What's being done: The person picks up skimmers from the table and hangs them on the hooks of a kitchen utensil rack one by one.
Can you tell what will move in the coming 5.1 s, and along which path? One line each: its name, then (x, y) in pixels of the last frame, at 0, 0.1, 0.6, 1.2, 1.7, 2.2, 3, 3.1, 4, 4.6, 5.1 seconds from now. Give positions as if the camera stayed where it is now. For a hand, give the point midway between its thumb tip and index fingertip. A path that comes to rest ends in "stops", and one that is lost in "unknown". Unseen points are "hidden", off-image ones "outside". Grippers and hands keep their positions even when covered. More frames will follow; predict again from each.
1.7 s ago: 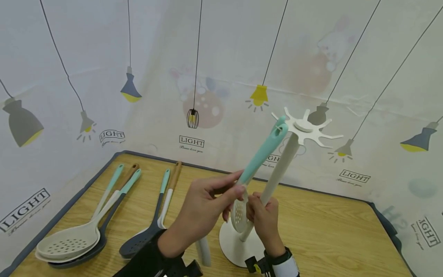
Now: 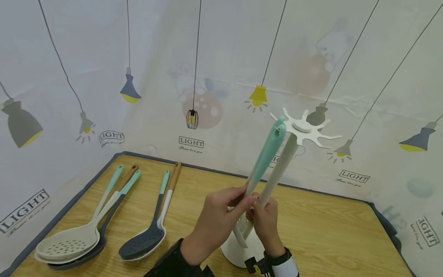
left hand: (253, 190) (253, 192) (248, 195) (227, 197) (210, 198) (180, 197) (162, 203) (161, 203) (159, 205) (162, 203) (164, 201)

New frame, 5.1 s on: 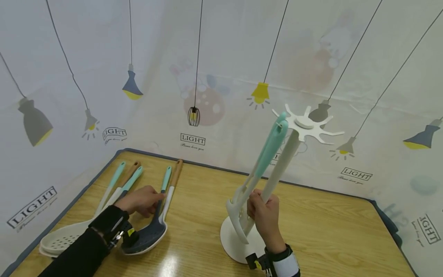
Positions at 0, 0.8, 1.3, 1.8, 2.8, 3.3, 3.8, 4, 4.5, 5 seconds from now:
dark gray skimmer with teal handle: (158, 209) (157, 207) (157, 205) (155, 202) (167, 191) (172, 190) (176, 191) (178, 191) (188, 197) (198, 202)
left hand: (166, 198) (166, 196) (166, 193) (165, 186) (178, 177) (184, 178) (190, 179) (191, 180) (201, 190) (209, 194)

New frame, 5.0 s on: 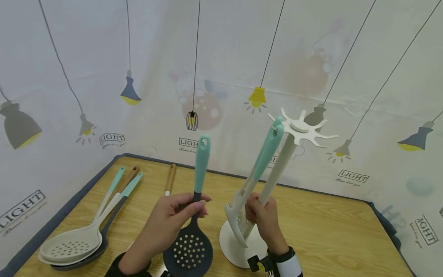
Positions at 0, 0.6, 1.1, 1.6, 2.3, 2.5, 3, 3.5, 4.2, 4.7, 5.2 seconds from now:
dark gray skimmer with teal handle: (196, 205) (200, 211) (199, 213) (199, 211) (196, 210) (195, 208) (195, 208) (197, 207) (196, 204) (201, 194) (213, 180)
left hand: (207, 197) (210, 203) (209, 208) (208, 205) (205, 202) (204, 202) (204, 200) (204, 200) (204, 196) (206, 187) (218, 176)
right hand: (250, 200) (249, 207) (254, 209) (253, 208) (251, 205) (249, 202) (251, 195) (249, 195) (246, 197) stops

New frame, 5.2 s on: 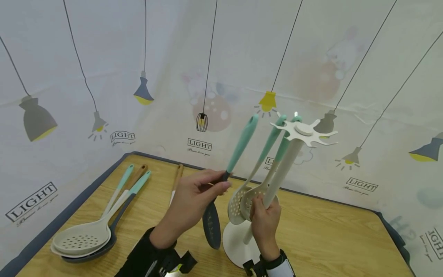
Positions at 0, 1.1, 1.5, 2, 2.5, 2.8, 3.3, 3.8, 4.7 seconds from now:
dark gray skimmer with teal handle: (222, 181) (235, 183) (238, 183) (243, 185) stops
left hand: (229, 177) (241, 178) (244, 179) (248, 181) (248, 187) (248, 191) (245, 195) (224, 187) (183, 182)

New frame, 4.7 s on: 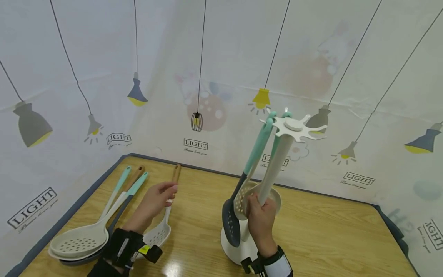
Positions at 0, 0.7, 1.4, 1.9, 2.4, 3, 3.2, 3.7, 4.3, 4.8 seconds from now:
white utensil rack: (271, 177) (271, 177) (271, 177) (271, 177) (270, 177) (270, 177) (271, 177) (271, 177) (274, 173) (276, 169)
left hand: (180, 182) (172, 189) (177, 193) (172, 188) stops
right hand: (250, 198) (250, 198) (250, 198) (250, 198) (249, 201) (253, 210) (254, 208) (253, 207) (251, 203) (253, 194)

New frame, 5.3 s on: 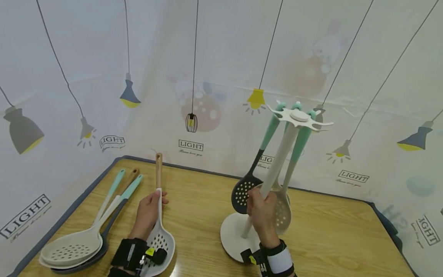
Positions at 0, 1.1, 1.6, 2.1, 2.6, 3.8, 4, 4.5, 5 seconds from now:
white utensil rack: (274, 169) (265, 175) stops
white skimmer with wooden handle: (160, 211) (160, 211) (160, 212) (165, 210) (166, 207) (190, 184) (194, 182) (214, 178) (221, 179)
left hand: (166, 189) (165, 189) (167, 189) (172, 187) (176, 184) (198, 168) (203, 165) (223, 163) (229, 165)

